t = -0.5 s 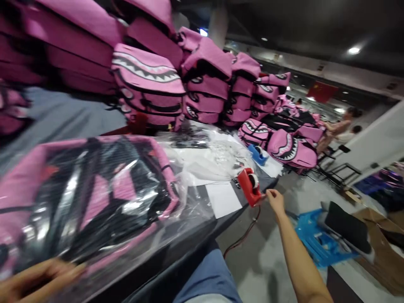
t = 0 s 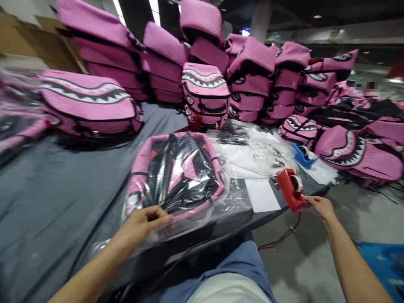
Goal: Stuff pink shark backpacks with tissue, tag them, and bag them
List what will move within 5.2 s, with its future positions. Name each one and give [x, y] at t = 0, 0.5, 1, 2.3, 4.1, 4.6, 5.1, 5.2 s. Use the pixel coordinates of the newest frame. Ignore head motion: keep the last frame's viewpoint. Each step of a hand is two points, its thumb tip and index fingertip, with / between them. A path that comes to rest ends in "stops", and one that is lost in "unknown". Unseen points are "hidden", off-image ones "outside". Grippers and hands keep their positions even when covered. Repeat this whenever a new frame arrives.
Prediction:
pink backpack in clear plastic bag: [177, 178] [181, 177] [181, 175] [179, 176] [184, 175] stops
left hand: [173, 217]/[159, 226] [173, 212]/[162, 222] [172, 212]/[164, 221] [174, 209]/[167, 219] [148, 215]/[144, 222] [149, 215]/[142, 224] [140, 216]/[140, 222] [140, 216]/[141, 221]

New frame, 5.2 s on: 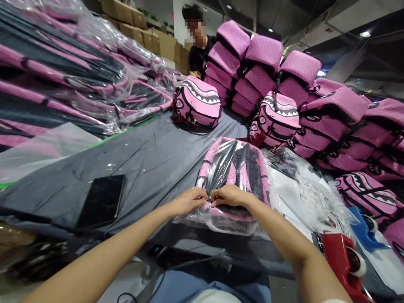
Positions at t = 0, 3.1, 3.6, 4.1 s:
pink backpack in clear plastic bag: [234, 180] [29, 37] stops
pink shark backpack: [198, 101] [199, 105] [218, 141] [252, 208]
right hand: [212, 205]/[217, 200] [209, 125]/[208, 122] unknown

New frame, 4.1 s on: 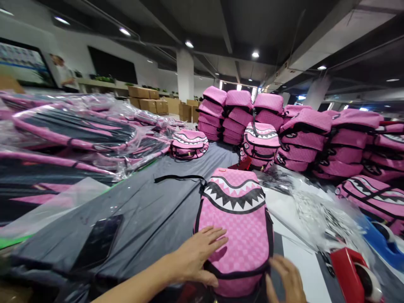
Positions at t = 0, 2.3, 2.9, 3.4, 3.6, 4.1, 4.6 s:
pink shark backpack: [234, 226] [217, 207] stops
white tissue sheet: [303, 265] [302, 263] [242, 287] [212, 286] [198, 289] [193, 271] [226, 285]
left hand: [216, 286]/[231, 240] [251, 300]/[254, 278] outside/[235, 302] [195, 282]/[198, 286] [190, 263]/[191, 265] [207, 273]/[210, 272] [208, 279]/[212, 281]
right hand: [266, 270]/[267, 254] [289, 264]/[292, 274] outside/[238, 291] [235, 283]/[237, 291] [226, 282]/[222, 280] [220, 280]/[212, 273] [254, 276]/[256, 287]

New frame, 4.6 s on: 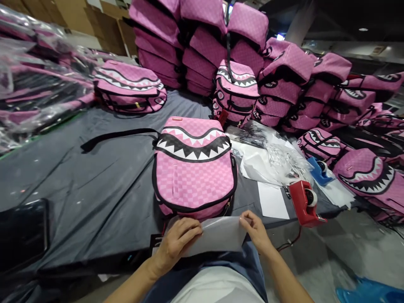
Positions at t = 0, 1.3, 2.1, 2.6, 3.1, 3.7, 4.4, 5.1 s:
pink shark backpack: [194, 168] [196, 168] [199, 157] [196, 159] [191, 164] [190, 161] [192, 168] [191, 169]
white tissue sheet: [218, 235] [212, 226] [213, 207] [207, 192] [199, 205] [200, 206] [199, 222] [204, 223]
left hand: [197, 232]/[202, 232] [199, 226]/[200, 224] [192, 208]/[193, 199] [169, 183]/[183, 185] [166, 200]/[183, 192] [173, 215]/[186, 213] [182, 232]/[184, 223] [184, 228]/[192, 233]
right hand: [239, 217]/[240, 223] [222, 221]/[223, 219] [231, 206]/[236, 192] [221, 196]/[225, 187] [218, 207]/[218, 201] [221, 203]/[215, 206] [214, 213]/[212, 209] [214, 214]/[215, 214]

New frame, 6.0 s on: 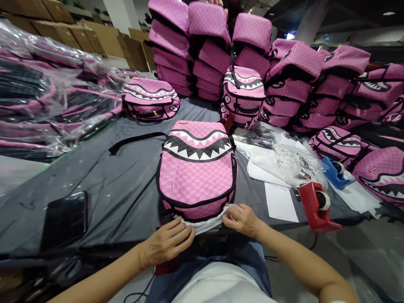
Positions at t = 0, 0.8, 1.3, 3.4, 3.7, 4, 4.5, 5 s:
pink shark backpack: [198, 170] [199, 166] [200, 168] hidden [208, 162] stops
white tissue sheet: [205, 224] [220, 214] [223, 215] hidden [236, 202] [229, 207] [232, 204] [233, 204]
left hand: [186, 237]/[196, 236] [217, 220]/[206, 231] [219, 224]/[207, 232] unknown
right hand: [227, 219]/[222, 221] [229, 202]/[229, 208] [234, 201]/[233, 205] [341, 229]/[342, 236] [290, 214]/[289, 227] [234, 212]/[232, 218] [227, 212]/[225, 215] [229, 214]/[228, 216]

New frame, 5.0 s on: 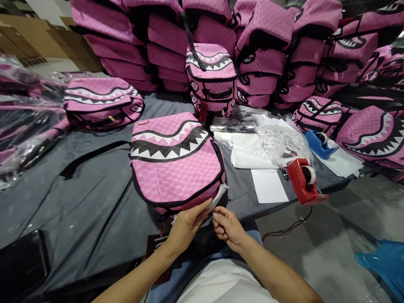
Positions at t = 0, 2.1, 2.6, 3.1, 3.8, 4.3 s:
pink shark backpack: [177, 164] [190, 173] [174, 174] [150, 180] stops
white tissue sheet: [216, 200] [151, 244] stops
white tissue sheet: [269, 186] [269, 186] [269, 186] [266, 186] [244, 244] [225, 229]
red and white hang tag: [156, 250] [156, 250] [156, 250] [156, 250] [156, 250] [192, 239]
right hand: [212, 213]/[214, 213] [136, 227]/[138, 227] [260, 185]/[263, 187] [272, 183]/[271, 186] [258, 211]/[260, 215] [209, 239]/[210, 239]

